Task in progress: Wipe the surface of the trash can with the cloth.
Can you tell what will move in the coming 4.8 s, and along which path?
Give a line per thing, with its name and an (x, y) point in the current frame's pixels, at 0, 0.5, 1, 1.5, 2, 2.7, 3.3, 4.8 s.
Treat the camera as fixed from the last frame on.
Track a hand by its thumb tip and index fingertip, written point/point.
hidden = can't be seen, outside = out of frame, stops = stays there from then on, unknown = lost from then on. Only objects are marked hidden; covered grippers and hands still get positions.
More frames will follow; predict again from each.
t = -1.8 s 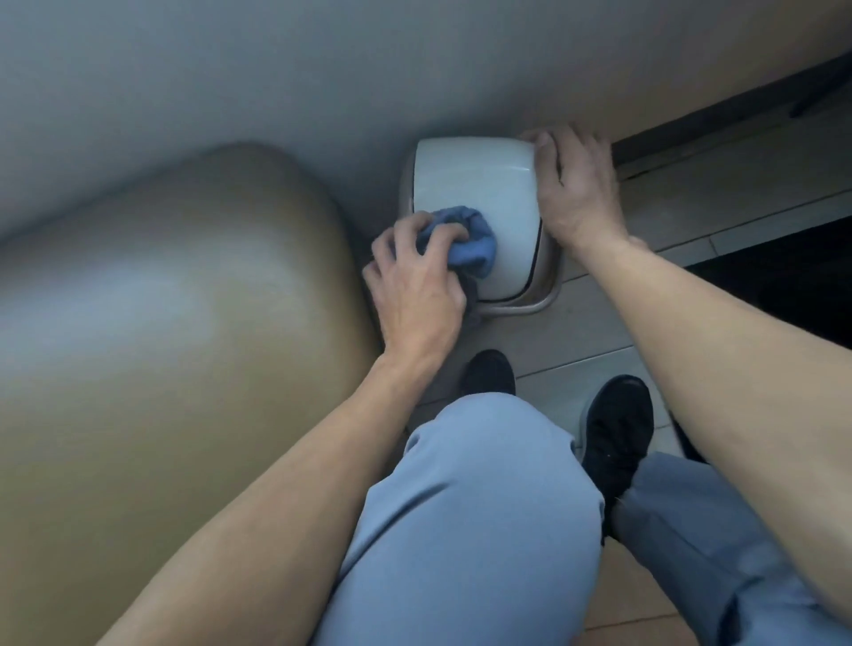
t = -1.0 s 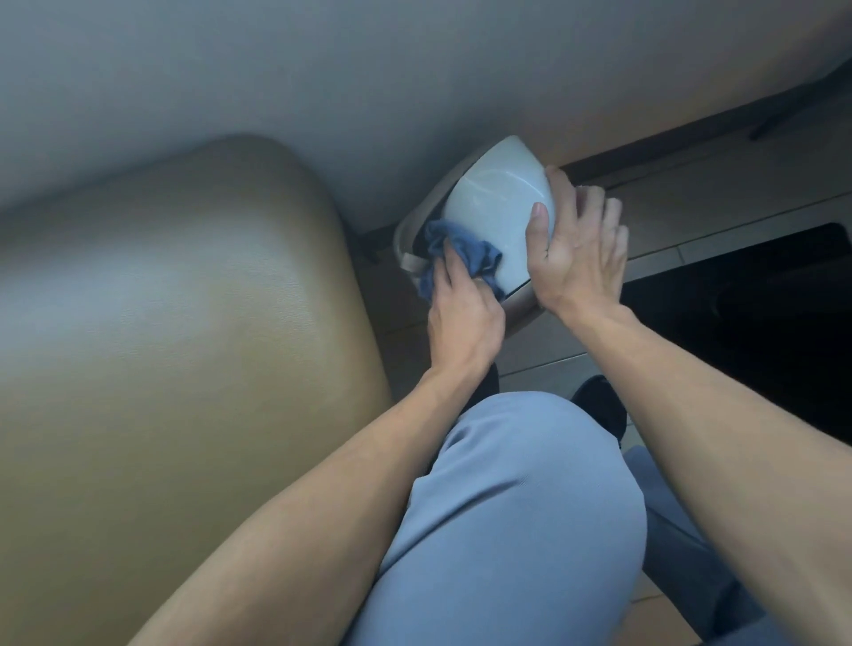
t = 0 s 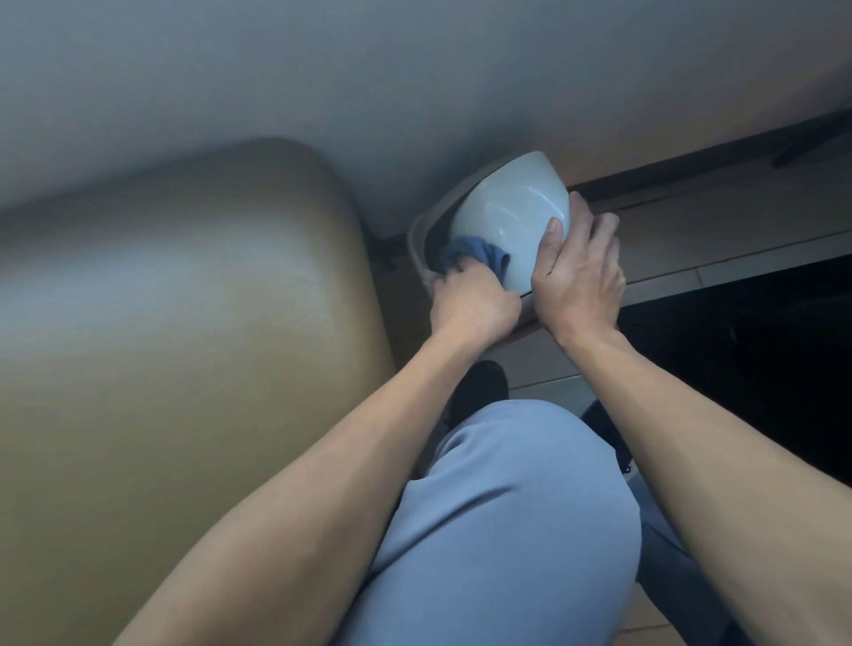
blue cloth: (473, 260) (458, 249) (505, 259) (483, 214) (490, 208) (464, 233) (459, 282) (515, 216)
small trash can with white swing lid: (498, 240) (488, 245) (482, 239) (495, 250) (504, 246) (512, 241) (517, 253) (527, 275)
left hand: (492, 297)/(466, 274) (478, 283)/(449, 256) (501, 300)/(501, 243) (474, 174)/(452, 171) (485, 165)/(471, 177) (449, 170)/(448, 204) (449, 255)/(445, 253) (537, 170)/(515, 195)
right hand: (558, 225)/(579, 200) (540, 226)/(560, 200) (536, 230)/(559, 205) (545, 225)/(557, 202) (554, 220)/(563, 199) (561, 182)/(554, 169) (549, 167)/(541, 169) (559, 169)/(559, 193)

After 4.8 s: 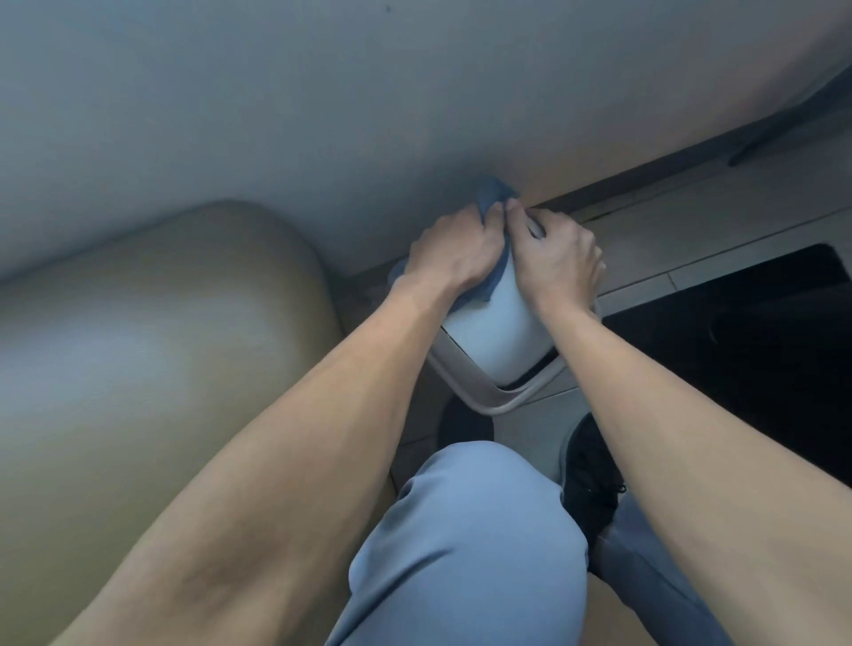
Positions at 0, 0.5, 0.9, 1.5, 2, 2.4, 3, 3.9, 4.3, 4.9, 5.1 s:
blue cloth: (479, 246) (449, 278) (454, 273) (451, 284) (470, 265) (462, 272) (460, 280) (447, 286) (464, 284) (453, 264) (449, 282)
small trash can with white swing lid: (498, 306) (496, 311) (497, 313) (493, 312) (493, 310) (491, 309) (497, 310) (498, 310) (509, 295) (495, 277) (494, 287)
left hand: (495, 202)/(478, 224) (447, 235)/(442, 257) (456, 240)/(447, 245) (458, 236)/(445, 246) (478, 213)/(462, 232) (463, 215)/(448, 241) (467, 215)/(453, 242) (443, 252)/(422, 246) (454, 241)/(438, 234) (439, 204)/(432, 222) (427, 227)/(419, 242)
right hand: (517, 199)/(521, 219) (504, 207)/(508, 223) (501, 204)/(506, 219) (509, 200)/(514, 229) (507, 200)/(511, 225) (512, 200)/(516, 223) (513, 200)/(518, 224) (544, 219)/(548, 216) (518, 257)/(555, 245) (513, 229)/(528, 217) (533, 259)/(552, 242)

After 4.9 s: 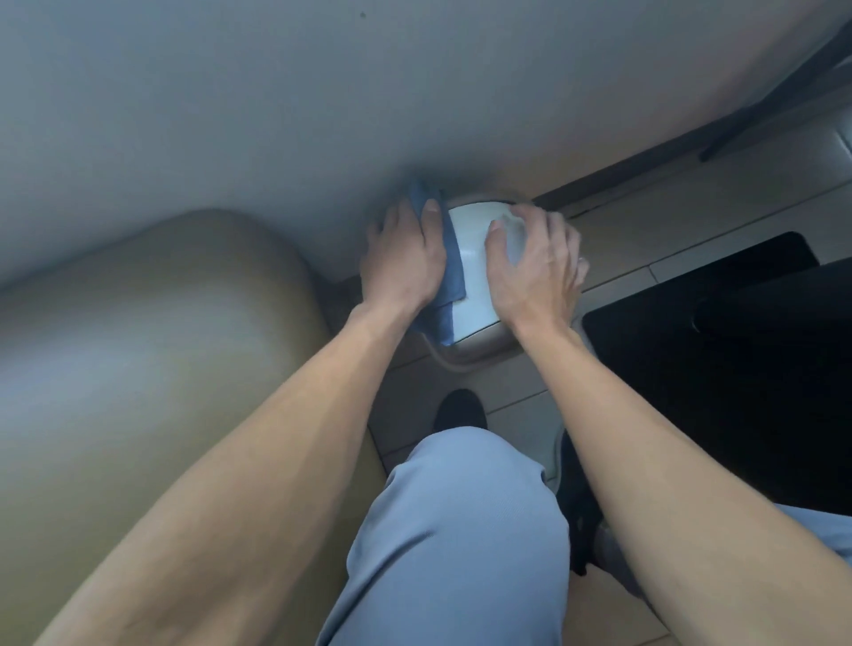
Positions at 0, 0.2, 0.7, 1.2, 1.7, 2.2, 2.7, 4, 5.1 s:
blue cloth: (441, 264) (437, 281) (433, 309) (441, 278) (442, 279) (430, 307) (430, 305) (439, 286) (431, 306)
small trash can with white swing lid: (482, 274) (481, 284) (483, 295) (491, 296) (486, 301) (477, 305) (477, 306) (478, 302) (471, 298)
left hand: (424, 204)/(417, 223) (413, 227)/(406, 243) (402, 257)/(409, 261) (431, 232)/(431, 238) (447, 218)/(442, 224) (405, 265)/(410, 259) (414, 249)/(414, 245) (443, 263)/(441, 236) (400, 274)/(393, 268)
right hand: (497, 226)/(511, 215) (518, 254)/(535, 237) (497, 272)/(515, 262) (499, 265)/(507, 254) (499, 267)/(500, 259) (494, 269)/(493, 263) (487, 267)/(487, 261) (486, 263)/(487, 260) (482, 261)/(484, 260)

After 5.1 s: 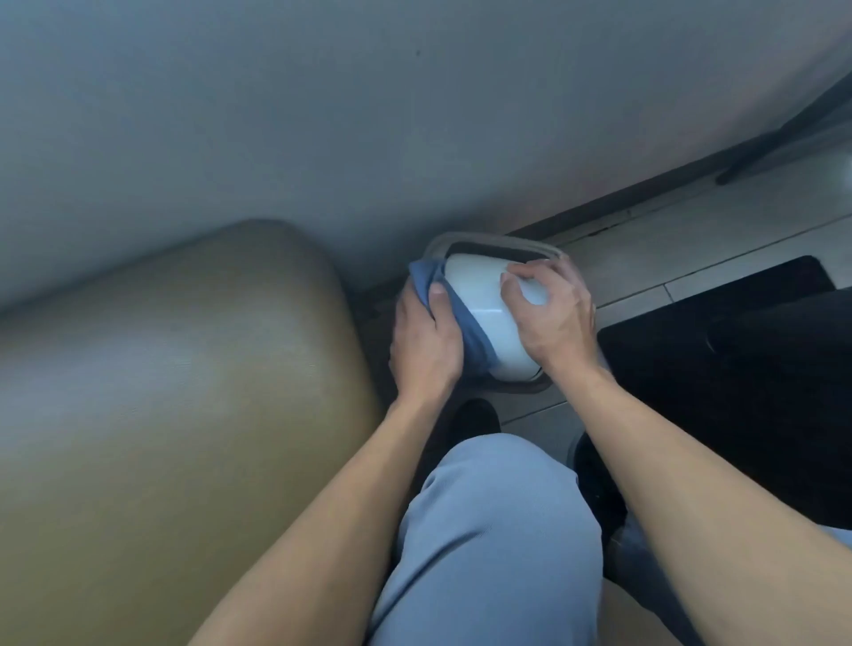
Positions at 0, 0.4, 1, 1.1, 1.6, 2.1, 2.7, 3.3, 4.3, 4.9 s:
blue cloth: (458, 317) (467, 294) (459, 311) (471, 311) (467, 296) (452, 297) (444, 265) (420, 317) (423, 275) (406, 250)
small trash can with white swing lid: (495, 310) (502, 312) (500, 311) (501, 310) (501, 302) (503, 302) (507, 300) (491, 312) (490, 283) (478, 276)
left hand: (431, 286)/(422, 280) (464, 245)/(452, 232) (443, 257)/(430, 249) (452, 271)/(425, 254) (442, 256)/(429, 253) (427, 280)/(422, 274) (444, 270)/(428, 262) (418, 323)/(425, 319) (420, 282)/(407, 266) (412, 263)/(385, 237)
right hand: (509, 276)/(509, 275) (515, 276)/(515, 274) (510, 273)/(507, 273) (512, 273)/(508, 275) (511, 270)/(508, 273) (533, 283)/(531, 279) (537, 298)/(551, 300) (532, 349)/(547, 331) (547, 247)/(563, 227) (537, 248)/(548, 240)

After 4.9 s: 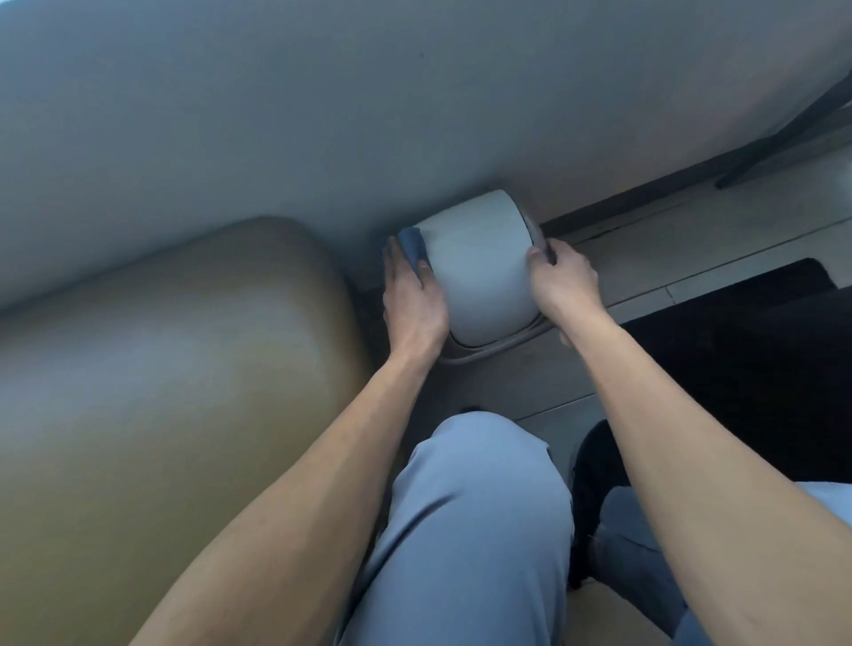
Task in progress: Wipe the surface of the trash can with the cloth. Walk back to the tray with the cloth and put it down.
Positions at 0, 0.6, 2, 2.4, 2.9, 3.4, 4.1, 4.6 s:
small trash can with white swing lid: (481, 273) (488, 251) (488, 251) (488, 251) (488, 251) (488, 251) hidden hidden
left hand: (416, 260)/(389, 235) (390, 251)/(399, 259) unknown
right hand: (539, 246)/(550, 239) (570, 210)/(583, 208) unknown

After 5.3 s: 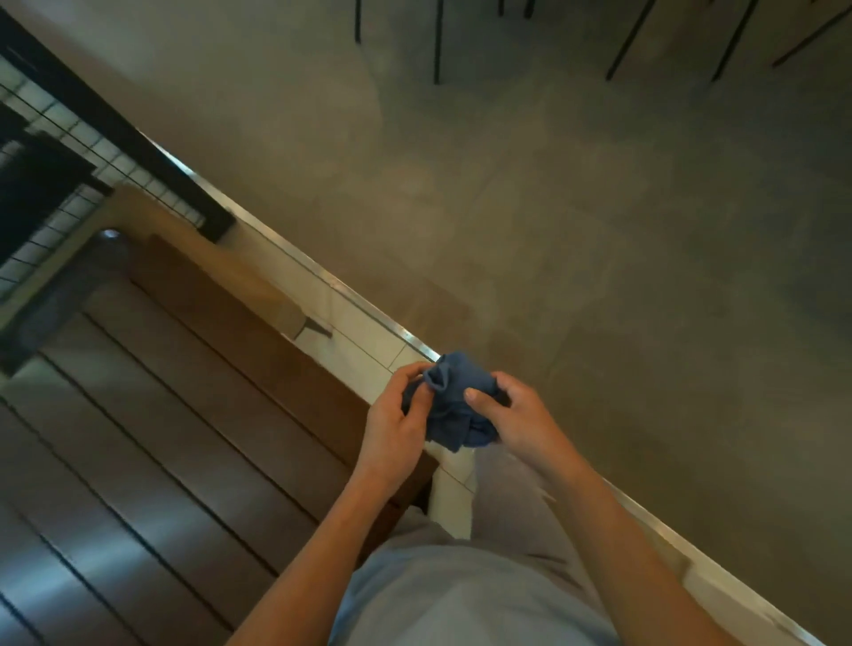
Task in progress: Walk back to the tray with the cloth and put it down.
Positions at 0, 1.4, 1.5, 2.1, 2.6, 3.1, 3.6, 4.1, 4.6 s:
blue cloth: (455, 400) (372, 133) (356, 126) (259, 70) (151, 120) (83, 200) (86, 269) (111, 286) (103, 275)
left hand: (427, 384)/(437, 368) (350, 143)/(346, 126) (334, 139)/(330, 122) (248, 95)/(235, 80) (150, 145)/(140, 142) (83, 219)/(77, 225) (90, 283)/(85, 292) (109, 296)/(108, 306) (129, 268)/(119, 295)
right hand: (465, 388)/(464, 386) (373, 133)/(374, 133) (356, 127)/(357, 127) (249, 70)/(247, 73) (141, 120)/(138, 124) (75, 202)/(76, 202) (75, 274)/(78, 274) (101, 289)/(97, 292) (115, 258)/(89, 268)

